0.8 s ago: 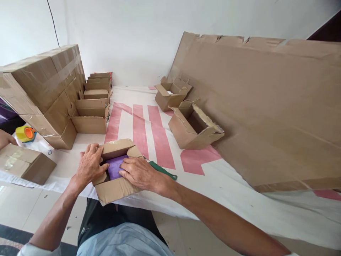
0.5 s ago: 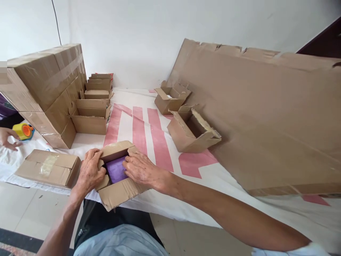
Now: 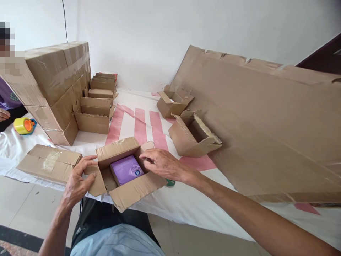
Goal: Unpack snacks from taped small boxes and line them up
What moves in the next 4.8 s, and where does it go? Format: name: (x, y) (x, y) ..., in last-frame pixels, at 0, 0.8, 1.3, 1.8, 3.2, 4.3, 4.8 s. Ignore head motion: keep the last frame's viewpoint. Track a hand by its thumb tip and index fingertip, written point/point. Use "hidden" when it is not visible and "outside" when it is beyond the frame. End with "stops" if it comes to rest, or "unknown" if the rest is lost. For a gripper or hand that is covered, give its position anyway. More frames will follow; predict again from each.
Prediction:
open small cardboard box: (124, 175) (126, 173) (123, 172) (122, 169) (119, 163) stops
purple packet: (127, 170) (123, 172) (118, 174) (122, 170) (132, 137) (121, 115) (121, 119)
left hand: (93, 173)/(99, 166) (105, 180)/(106, 169) (103, 178)/(102, 161) (98, 176)/(99, 156) (113, 134)/(103, 117) (109, 126)/(109, 116) (110, 129)/(110, 119)
right hand: (146, 161)/(140, 164) (135, 165)/(138, 170) (125, 165)/(130, 164) (127, 161)/(131, 152) (131, 131)/(124, 114) unknown

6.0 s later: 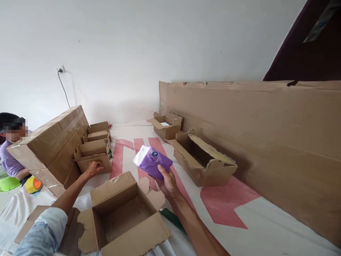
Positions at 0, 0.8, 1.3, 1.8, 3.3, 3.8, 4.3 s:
open small cardboard box: (124, 216) (124, 216) (124, 216) (124, 216) (121, 186) (93, 169) (93, 175)
purple packet: (153, 162) (146, 164) (136, 169) (128, 175) (95, 164) hidden hidden
open small cardboard box: (94, 156) (96, 149) stops
left hand: (103, 168)/(103, 167) (104, 163)/(104, 162) (115, 168)/(116, 163) (118, 181)/(123, 173) (111, 203)/(117, 202) (84, 180)/(87, 180) (87, 190)/(90, 181)
right hand: (157, 164)/(156, 162) (149, 169)/(149, 162) (140, 174)/(141, 164) unknown

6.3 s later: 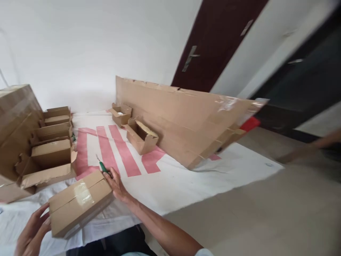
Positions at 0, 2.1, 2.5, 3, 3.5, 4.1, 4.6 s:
small cardboard box with clear tape: (81, 203) (84, 206) (85, 205) (88, 204) (90, 200) stops
green utility knife: (104, 169) (83, 189) (82, 192) (92, 184) (106, 173) (136, 179) (140, 183)
right hand: (104, 172)/(103, 173) (82, 187)/(87, 190) (84, 193)/(89, 192) (94, 180)/(100, 182) (108, 168)/(112, 173) (138, 184)/(136, 179) (116, 182)/(110, 177)

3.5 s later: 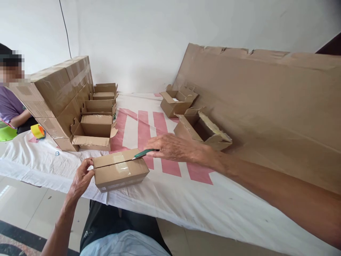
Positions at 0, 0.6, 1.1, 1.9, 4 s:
small cardboard box with clear tape: (120, 170) (125, 167) (126, 166) (126, 173) (126, 175)
green utility knife: (144, 153) (172, 171) (187, 178) stops
left hand: (95, 171)/(93, 168) (98, 168)/(99, 164) (101, 184)/(98, 157) (104, 189)/(102, 151) (104, 185)/(103, 152)
right hand: (147, 150)/(149, 155) (172, 177)/(170, 172) (151, 165)/(144, 158) (145, 182)/(144, 160) (135, 175)/(136, 167)

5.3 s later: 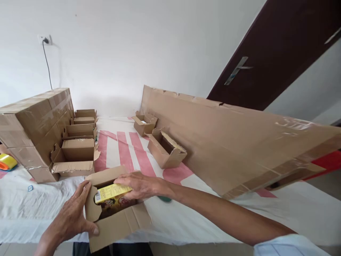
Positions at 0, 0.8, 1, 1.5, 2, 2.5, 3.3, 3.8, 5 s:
open small cardboard box: (76, 158) (76, 158) (76, 158) (76, 158) (76, 158) (76, 158) (76, 158) (76, 158) (81, 154)
small cardboard box with clear tape: (115, 208) (136, 201) stops
yellow snack box: (113, 196) (112, 170) (110, 172) (99, 147) (102, 143) (97, 149) (99, 142) (99, 141) (121, 159)
left hand: (94, 226)/(92, 180) (101, 184)/(95, 161) (98, 172)/(89, 156) (91, 156)/(85, 152) (101, 153)/(96, 145) (94, 158)/(89, 151) (98, 150)/(94, 145) (98, 150)/(93, 144) (77, 171)/(79, 160)
right hand: (125, 198)/(116, 188) (122, 160)/(117, 152) (116, 155)/(112, 146) (109, 151)/(105, 138) (111, 143)/(105, 134) (106, 153)/(103, 139) (104, 145)/(102, 135) (106, 145)/(103, 135) (122, 166)/(124, 160)

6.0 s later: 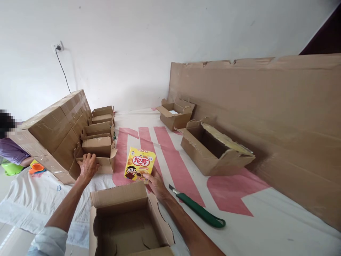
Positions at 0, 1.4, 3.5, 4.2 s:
open small cardboard box: (97, 154) (102, 137) (100, 140) (100, 140)
yellow snack box: (140, 165) (137, 166) hidden (95, 160)
left hand: (97, 164)/(96, 161) (105, 144)/(100, 140) unknown
right hand: (143, 174)/(144, 166) (141, 174)/(142, 166) (137, 178)/(136, 176) (143, 187)/(138, 187)

